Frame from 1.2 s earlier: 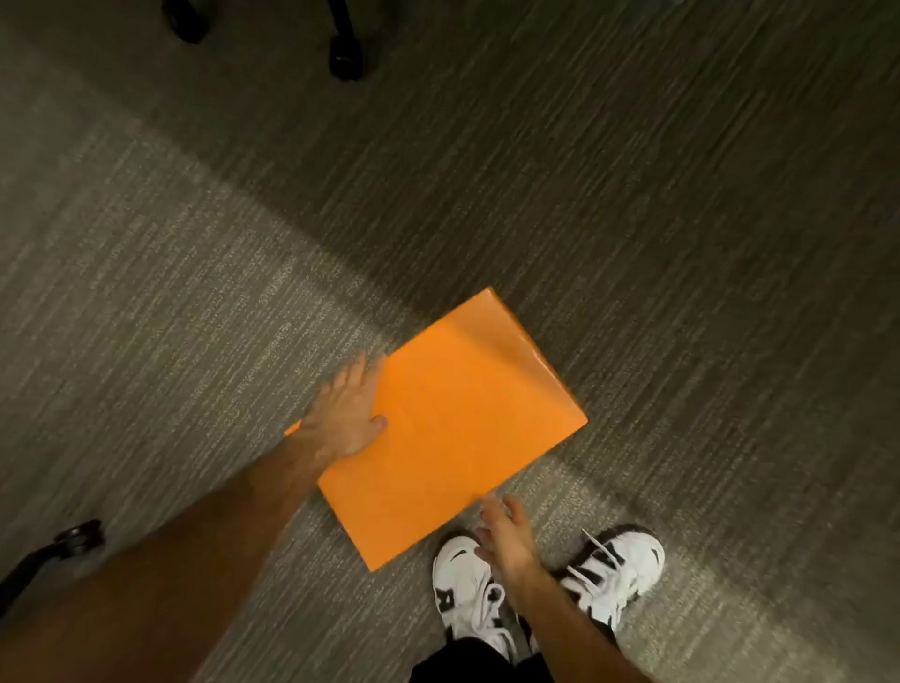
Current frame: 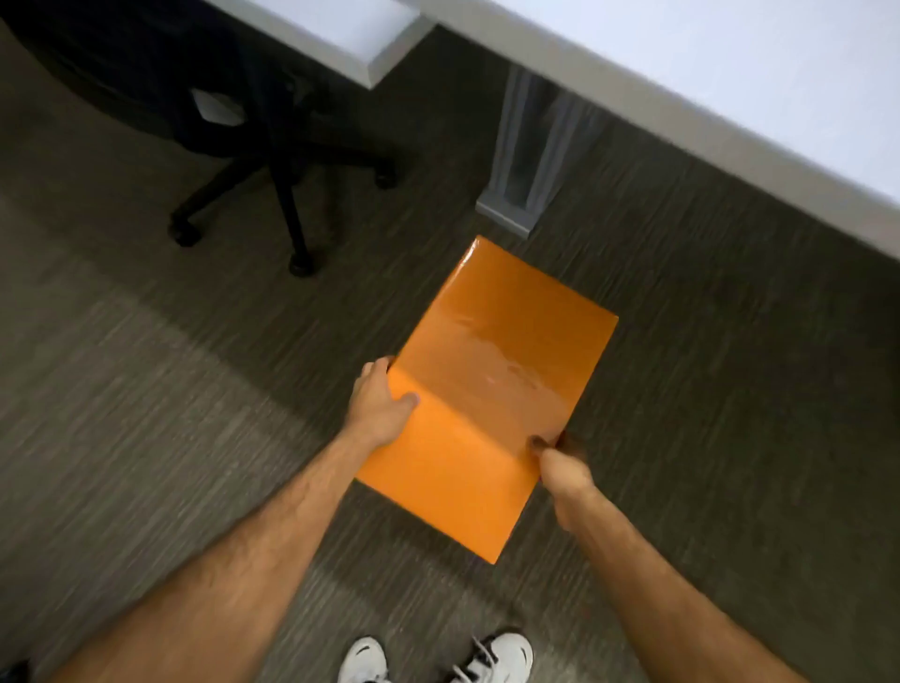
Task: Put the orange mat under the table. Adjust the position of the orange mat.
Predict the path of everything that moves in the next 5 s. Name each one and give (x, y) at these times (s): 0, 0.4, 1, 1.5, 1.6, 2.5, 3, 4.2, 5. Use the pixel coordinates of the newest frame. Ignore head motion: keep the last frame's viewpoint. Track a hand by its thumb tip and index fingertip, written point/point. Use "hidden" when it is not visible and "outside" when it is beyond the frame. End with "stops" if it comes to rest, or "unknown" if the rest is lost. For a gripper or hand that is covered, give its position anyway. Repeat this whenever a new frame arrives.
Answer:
orange box-shaped mat: (485, 394) (542, 335) (558, 319) (555, 323) (556, 320) (567, 302) (581, 279) stops
left hand: (413, 399)/(388, 364) (476, 332)/(468, 304) (517, 313)/(509, 301) (529, 354)/(529, 321) (529, 376)/(532, 333) (534, 365)/(544, 316) (554, 332)/(565, 283) (548, 301)/(534, 267) (545, 296)/(535, 263)

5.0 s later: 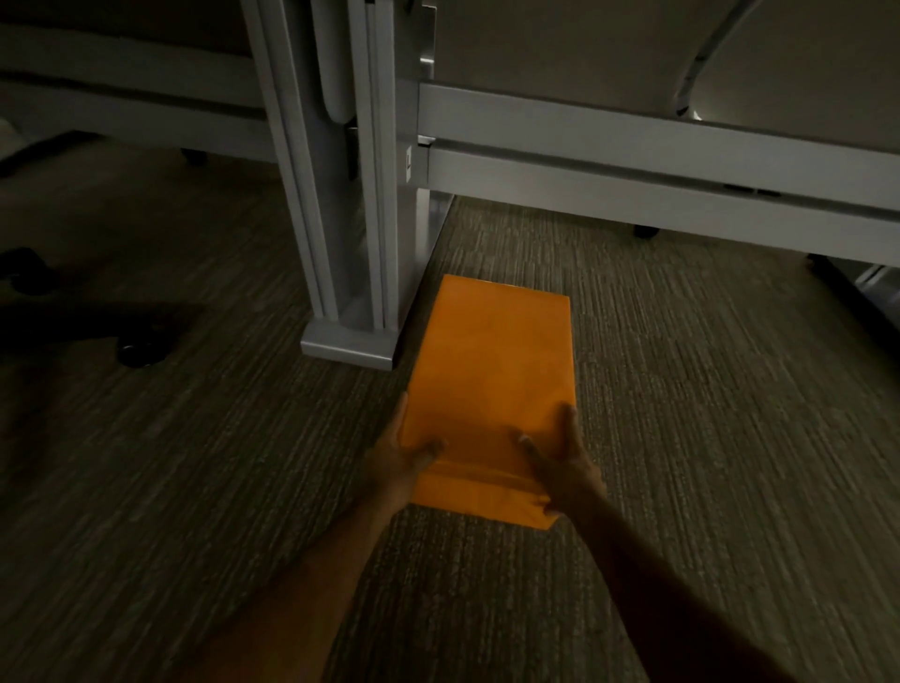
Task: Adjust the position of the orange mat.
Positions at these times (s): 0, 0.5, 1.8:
orange box-shaped mat: (495, 390) (456, 377) (457, 359)
left hand: (450, 436)/(411, 386) (401, 434)/(379, 374) (418, 429)/(413, 377)
right hand: (518, 434)/(577, 399) (462, 429)/(526, 387) (465, 413)/(509, 379)

